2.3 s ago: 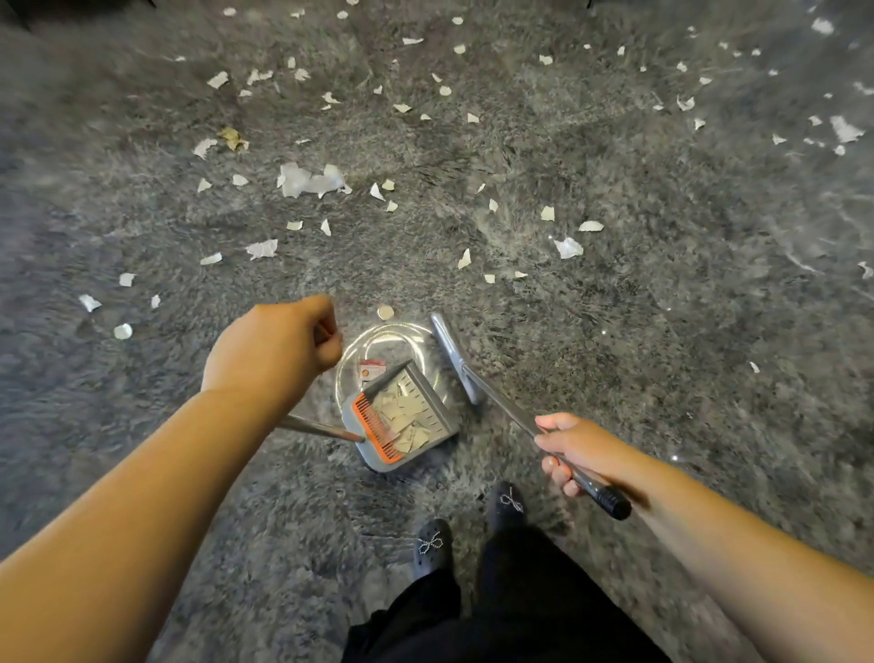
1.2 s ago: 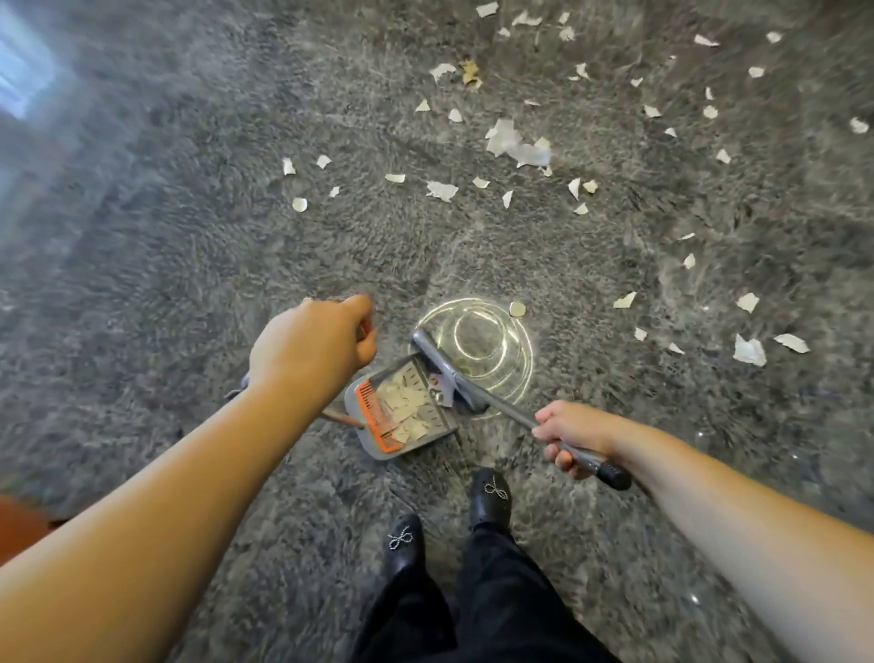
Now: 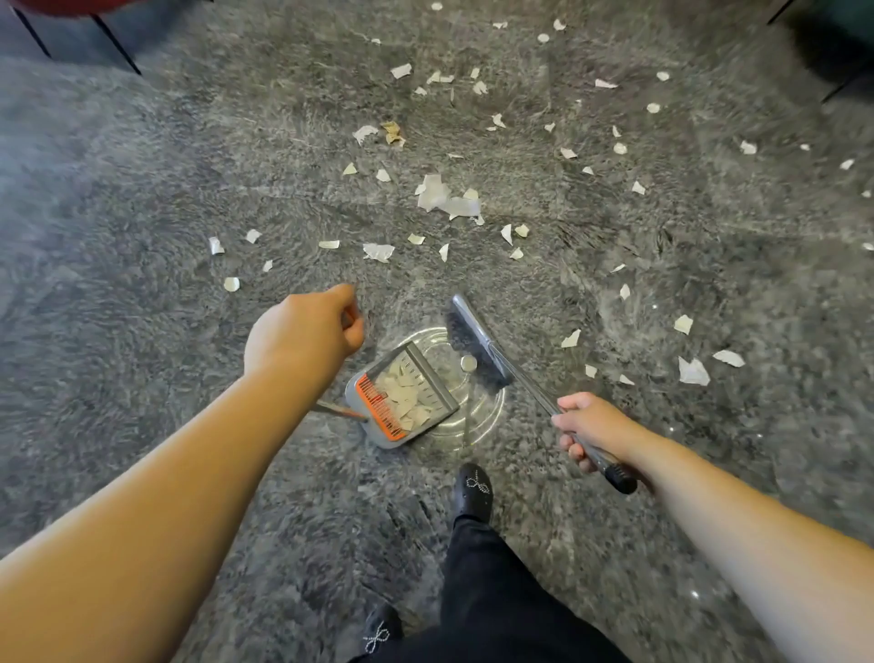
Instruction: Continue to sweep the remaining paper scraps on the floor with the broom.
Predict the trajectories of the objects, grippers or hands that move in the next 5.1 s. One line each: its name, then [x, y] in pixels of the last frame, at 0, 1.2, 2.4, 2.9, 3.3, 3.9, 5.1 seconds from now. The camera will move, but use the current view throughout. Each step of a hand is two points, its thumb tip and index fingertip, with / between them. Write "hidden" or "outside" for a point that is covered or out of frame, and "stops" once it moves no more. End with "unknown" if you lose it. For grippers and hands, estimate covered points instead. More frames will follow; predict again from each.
gray broom with metal handle: [516, 372] [372, 412] [98, 380] outside outside [49, 284] [87, 177]
gray dustpan with orange comb: [402, 396] [254, 473] outside outside outside outside outside
left hand: [354, 316]/[345, 317] [149, 420]/[133, 425] outside outside outside outside outside
right hand: [552, 417]/[557, 399] [420, 455]/[418, 436] [148, 387]/[137, 391] [47, 504]/[32, 509] [18, 501]/[39, 481] [81, 307]/[81, 296] [113, 191]/[115, 192]

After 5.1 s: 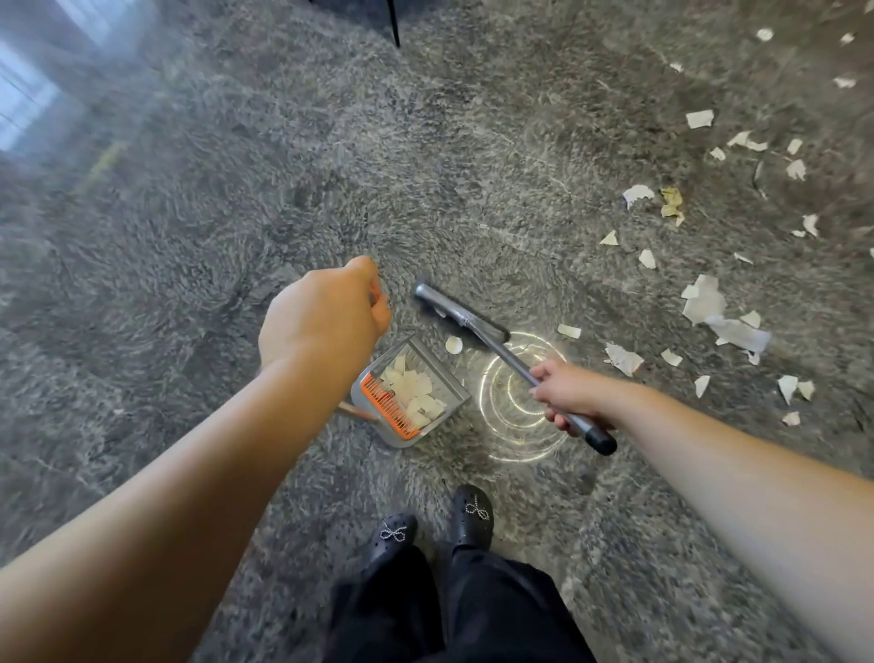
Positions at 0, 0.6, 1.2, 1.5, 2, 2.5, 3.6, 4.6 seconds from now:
gray broom with metal handle: [498, 347] [452, 462] [495, 414] [451, 424] [435, 455] [547, 500] outside outside
gray dustpan with orange comb: [408, 392] [377, 442] [358, 448] [348, 440] [339, 454] [429, 479] outside outside
left hand: [377, 288]/[364, 292] [357, 316]/[353, 317] [344, 322]/[330, 317] [335, 324]/[322, 322] [326, 329]/[313, 327] [402, 351]/[392, 346] outside outside
right hand: [539, 392]/[527, 379] [502, 535]/[499, 507] [514, 475]/[510, 456] [474, 488]/[471, 479] [477, 521]/[475, 493] [566, 585]/[567, 556] outside outside

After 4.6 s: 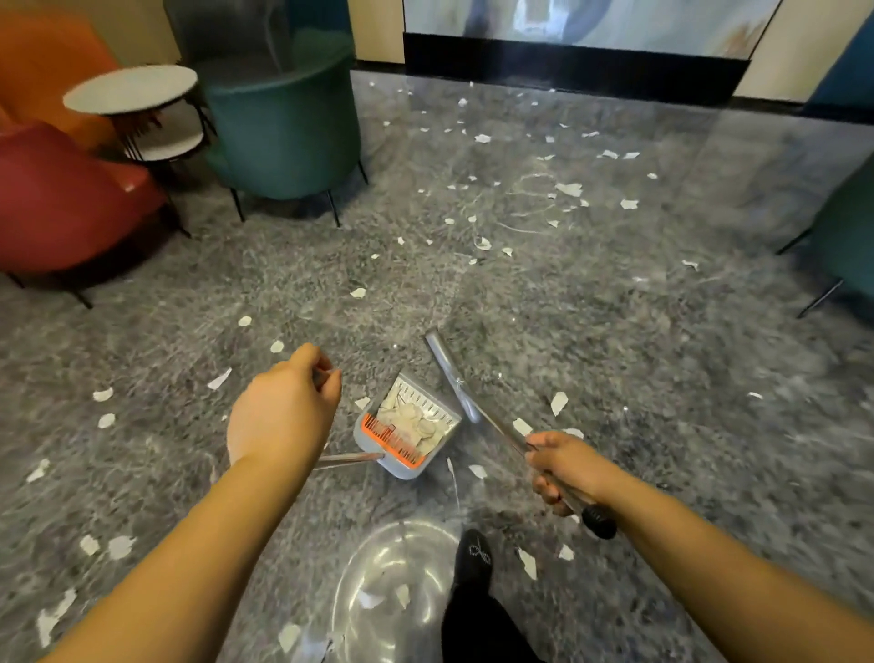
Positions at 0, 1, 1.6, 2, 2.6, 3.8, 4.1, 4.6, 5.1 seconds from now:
gray broom with metal handle: [488, 416] [533, 152] [587, 92] [602, 63] [640, 42] [702, 40] [701, 56] [698, 64] [687, 49]
gray dustpan with orange comb: [408, 425] [493, 116] [559, 57] [577, 34] [616, 11] [673, 20] [680, 22] stops
left hand: [333, 369]/[323, 374] [466, 84]/[460, 87] [538, 33]/[534, 35] [561, 14]/[557, 15] outside [676, 10]/[672, 11] [681, 14]/[679, 15] stops
right hand: [530, 458]/[525, 441] [551, 171]/[548, 172] [603, 103]/[601, 106] [618, 74]/[615, 74] [651, 47]/[648, 50] [704, 45]/[703, 45] [705, 59]/[702, 64] [705, 69]/[699, 72] [702, 52]/[699, 51]

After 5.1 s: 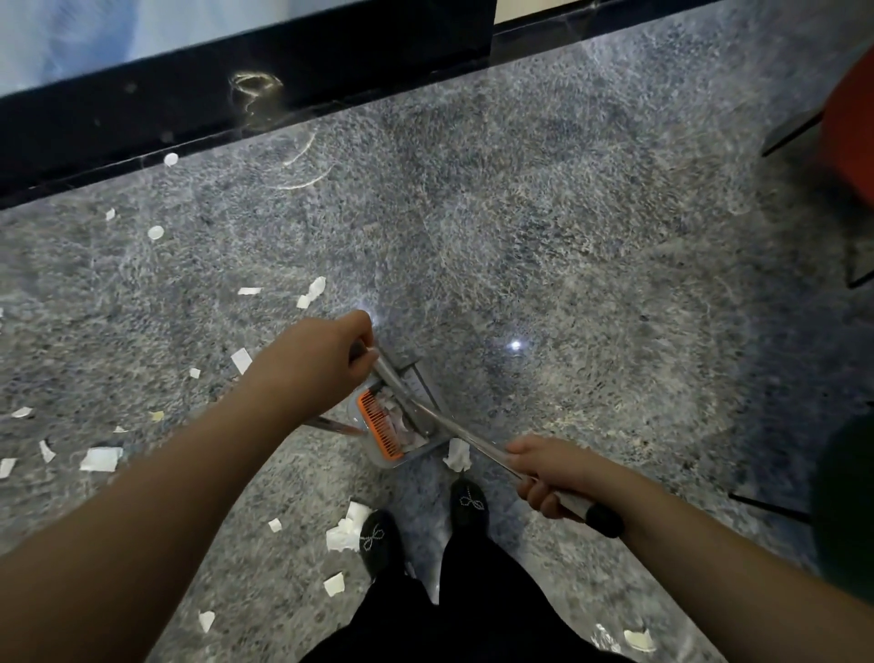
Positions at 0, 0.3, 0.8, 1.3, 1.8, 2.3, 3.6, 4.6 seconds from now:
gray broom with metal handle: [451, 425] [460, 417] [461, 487] [377, 525] [317, 479] [296, 331] [230, 399] [150, 299]
gray dustpan with orange comb: [400, 416] [388, 437] [290, 556] [262, 575] [174, 570] [122, 466] [119, 433] [19, 437]
crumpled white paper scrap: [457, 455] [457, 455] [457, 455] [332, 540] hidden hidden hidden hidden
left hand: [375, 347]/[365, 342] [336, 382]/[322, 379] [250, 488]/[236, 485] [251, 500]/[241, 494] [63, 519]/[48, 526] [35, 430]/[18, 439] [46, 413]/[29, 419] outside
right hand: [512, 459]/[499, 453] [525, 463]/[512, 457] [504, 547]/[492, 523] [417, 584]/[419, 565] [371, 522]/[362, 497] [341, 345]/[331, 338] [281, 396]/[273, 408] [197, 288]/[191, 301]

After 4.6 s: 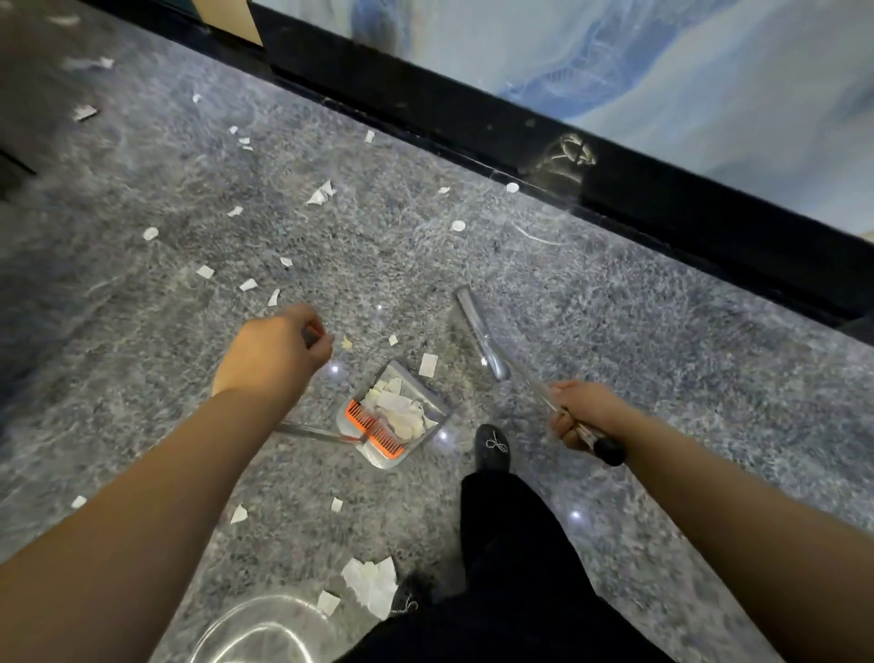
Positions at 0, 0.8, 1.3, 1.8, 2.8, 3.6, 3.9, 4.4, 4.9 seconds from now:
gray broom with metal handle: [512, 364] [494, 262] [437, 311] [402, 300] [279, 214] [273, 274] [281, 270] [330, 285] [384, 330]
gray dustpan with orange comb: [392, 414] [403, 290] [389, 296] [355, 311] [208, 268] [210, 273] [228, 288] [265, 339] [359, 417]
left hand: [327, 337]/[318, 339] [345, 266]/[337, 265] [335, 258]/[324, 260] [270, 278]/[263, 281] [127, 253]/[116, 260] [133, 257]/[128, 264] [146, 277]/[138, 284] [151, 346]/[141, 353] [255, 430]/[249, 436]
right hand: [555, 394]/[535, 391] [532, 278]/[527, 288] [490, 322]/[487, 334] [457, 301]/[453, 310] [309, 203]/[309, 208] [312, 246]/[308, 256] [323, 249]/[316, 257] [372, 265]/[366, 273] [415, 308]/[413, 317]

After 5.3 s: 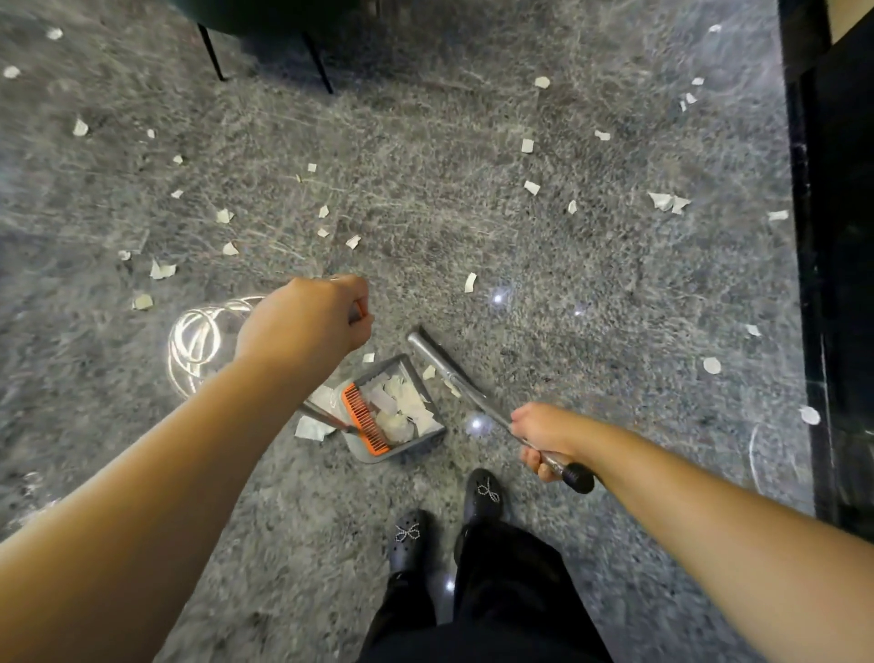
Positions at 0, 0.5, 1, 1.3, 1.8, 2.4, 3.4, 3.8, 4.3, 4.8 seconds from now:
gray broom with metal handle: [475, 394] [449, 425] [530, 318] [566, 241] [539, 230] [595, 221] outside outside outside outside
gray dustpan with orange comb: [388, 407] [370, 437] [438, 318] [484, 225] [500, 179] [542, 162] outside outside outside outside
left hand: [365, 311]/[353, 314] [340, 334]/[327, 335] [380, 234]/[371, 233] [445, 155]/[434, 159] [468, 110]/[460, 112] [514, 91]/[508, 87] outside outside outside outside
right hand: [517, 431]/[500, 437] [504, 464]/[495, 452] [567, 356]/[560, 342] [598, 271]/[587, 267] [578, 254]/[566, 261] [626, 265]/[618, 263] outside outside outside outside

